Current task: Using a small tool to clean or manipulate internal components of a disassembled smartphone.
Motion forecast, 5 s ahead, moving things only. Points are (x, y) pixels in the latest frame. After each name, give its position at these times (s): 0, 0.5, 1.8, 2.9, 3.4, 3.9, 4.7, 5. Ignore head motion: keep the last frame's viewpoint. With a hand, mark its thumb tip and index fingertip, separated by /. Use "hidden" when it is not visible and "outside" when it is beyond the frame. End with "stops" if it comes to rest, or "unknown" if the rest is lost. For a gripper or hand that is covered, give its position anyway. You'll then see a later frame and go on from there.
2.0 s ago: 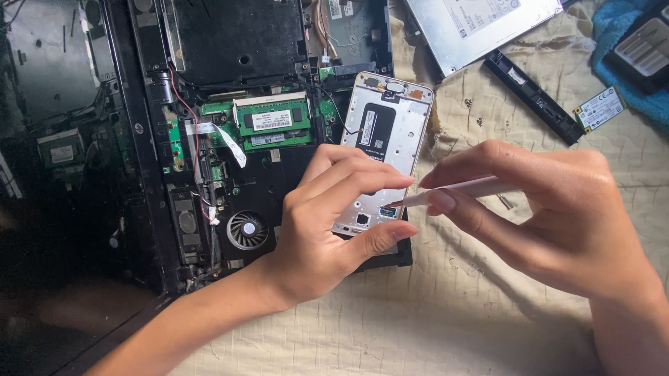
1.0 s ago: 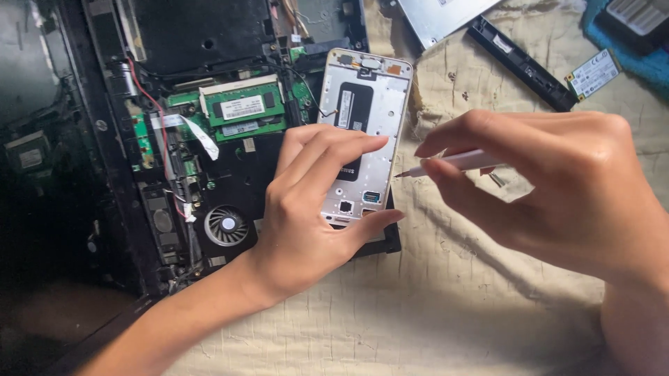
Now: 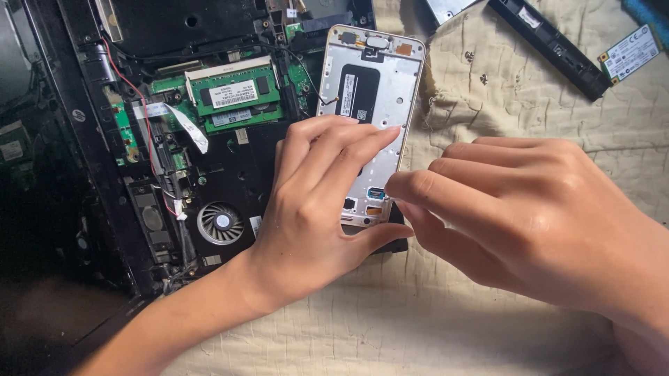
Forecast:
right hand: (404, 200)/(411, 201) (403, 204)/(410, 201) (395, 209)/(391, 192) (411, 212)/(381, 186) (409, 221)/(390, 188) (405, 223)/(411, 220) (403, 216)/(403, 220) (404, 206)/(418, 222)

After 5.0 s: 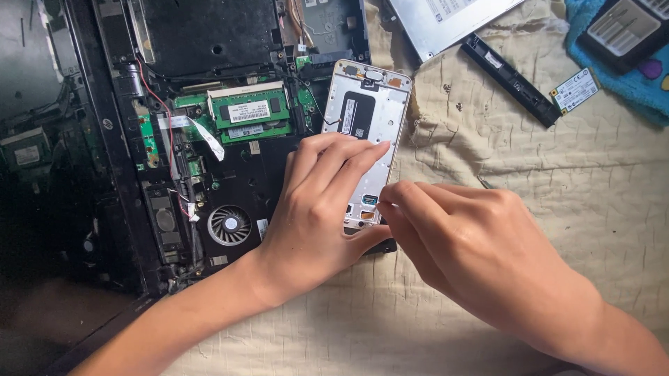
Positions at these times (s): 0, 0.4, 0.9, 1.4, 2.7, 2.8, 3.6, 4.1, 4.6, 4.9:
disassembled silver smartphone: (363, 145) (361, 146) (367, 149) (373, 149) (353, 138) stops
black plastic drive bezel strip: (510, 80) (510, 80) (510, 80) (510, 80) (493, 60) (490, 63) (490, 44) stops
left hand: (407, 219)/(385, 147) (397, 239)/(394, 145) (392, 230)/(405, 155) (407, 230)/(401, 152) (387, 213)/(398, 152) (387, 211)/(396, 152) (392, 211)/(398, 148) stops
right hand: (396, 208)/(408, 222) (392, 204)/(418, 230) (408, 213)/(423, 235) (426, 216)/(416, 229) (487, 42)/(514, 46) (488, 42)/(515, 47) (486, 47)/(514, 37) (488, 41)/(511, 32) (489, 43)/(511, 33) (488, 47)/(509, 37)

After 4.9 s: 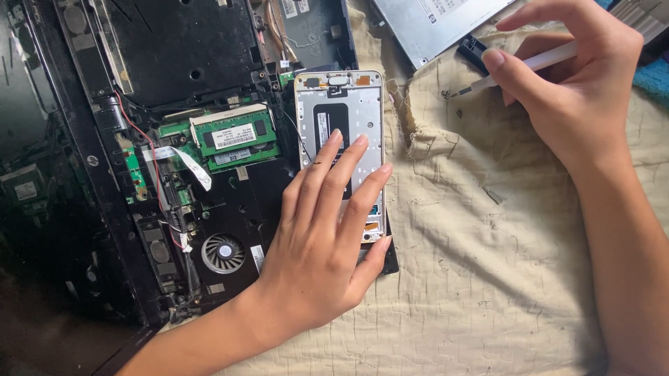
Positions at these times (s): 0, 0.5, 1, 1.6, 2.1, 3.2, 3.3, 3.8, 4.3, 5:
white precision screwdriver: (527, 65) (524, 67) (527, 66) (533, 63) (483, 168) (465, 188) (457, 199) (426, 208) (451, 210) (464, 199)
left hand: (388, 235)/(387, 169) (388, 235)/(387, 169) (388, 235)/(387, 169) (388, 235)/(387, 169) (382, 224)/(371, 190) (358, 209)/(358, 207) (353, 201)/(359, 198) (350, 200)/(361, 194) (380, 230)/(376, 215) (372, 215)/(370, 214)
right hand: (486, 46)/(509, 34) (482, 51)/(502, 40) (486, 49)/(508, 39) (490, 42)/(515, 31) (420, 163)/(449, 135) (404, 181)/(422, 167) (396, 203)/(409, 186) (379, 218)/(380, 198) (392, 212)/(398, 197) (396, 198)/(418, 183)

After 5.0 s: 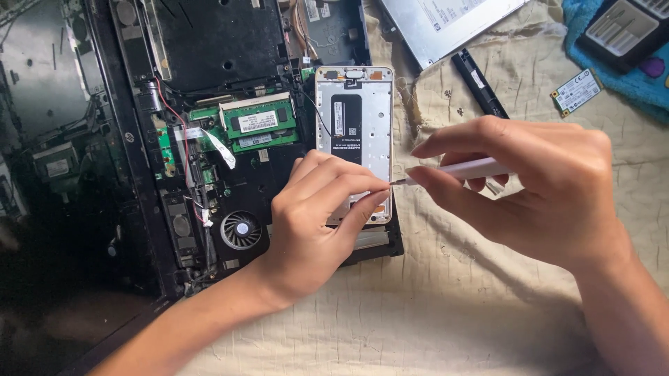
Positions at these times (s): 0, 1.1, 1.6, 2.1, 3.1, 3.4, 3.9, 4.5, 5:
left hand: (385, 191)/(384, 190) (382, 191)/(370, 205) (384, 188)/(382, 191) (387, 195)/(386, 194) stops
right hand: (409, 172)/(429, 158) (416, 180)/(433, 161) (415, 178)/(432, 162) (409, 183)/(428, 170) (405, 186)/(423, 170) (405, 187)/(423, 172) stops

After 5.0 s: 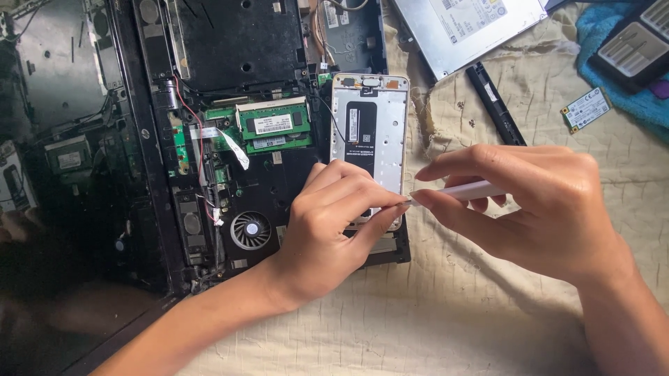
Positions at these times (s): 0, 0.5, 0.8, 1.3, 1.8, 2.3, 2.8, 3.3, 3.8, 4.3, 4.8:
white precision screwdriver: (475, 190) (478, 191) (478, 195) (477, 192) (469, 204) (477, 177) (476, 182) (488, 190) (488, 190) (493, 184) (496, 182)
left hand: (402, 207)/(401, 206) (400, 206)/(400, 206) (402, 207)/(402, 207) (402, 207)/(398, 206) (404, 211)/(394, 213) (401, 205)/(393, 208) (401, 205)/(398, 203) (371, 196)/(356, 225) (391, 198)/(392, 211) (407, 209)/(400, 210) (406, 207)/(398, 213)
right hand: (417, 199)/(436, 185) (421, 199)/(438, 183) (421, 201)/(438, 187) (419, 198)/(438, 187) (417, 207)/(428, 199) (419, 180)/(436, 181) (418, 190)/(434, 189) (431, 193)/(451, 190) (433, 192)/(450, 188) (437, 188)/(455, 184) (440, 187)/(458, 177)

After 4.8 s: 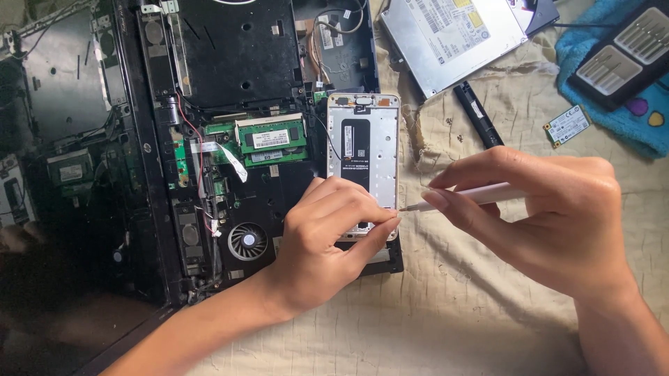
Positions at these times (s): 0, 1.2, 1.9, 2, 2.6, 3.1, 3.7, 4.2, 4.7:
white precision screwdriver: (479, 195) (479, 190) (474, 191) (473, 191) (466, 196) (465, 200) (467, 197) (464, 195) (461, 193)
right hand: (427, 200)/(444, 190) (426, 194)/(441, 187) (424, 194)/(438, 192) (424, 195)/(438, 194) (417, 201)/(431, 197) (416, 208)/(429, 202) (414, 205)/(428, 203) (413, 201)/(427, 199) (413, 199)/(427, 198)

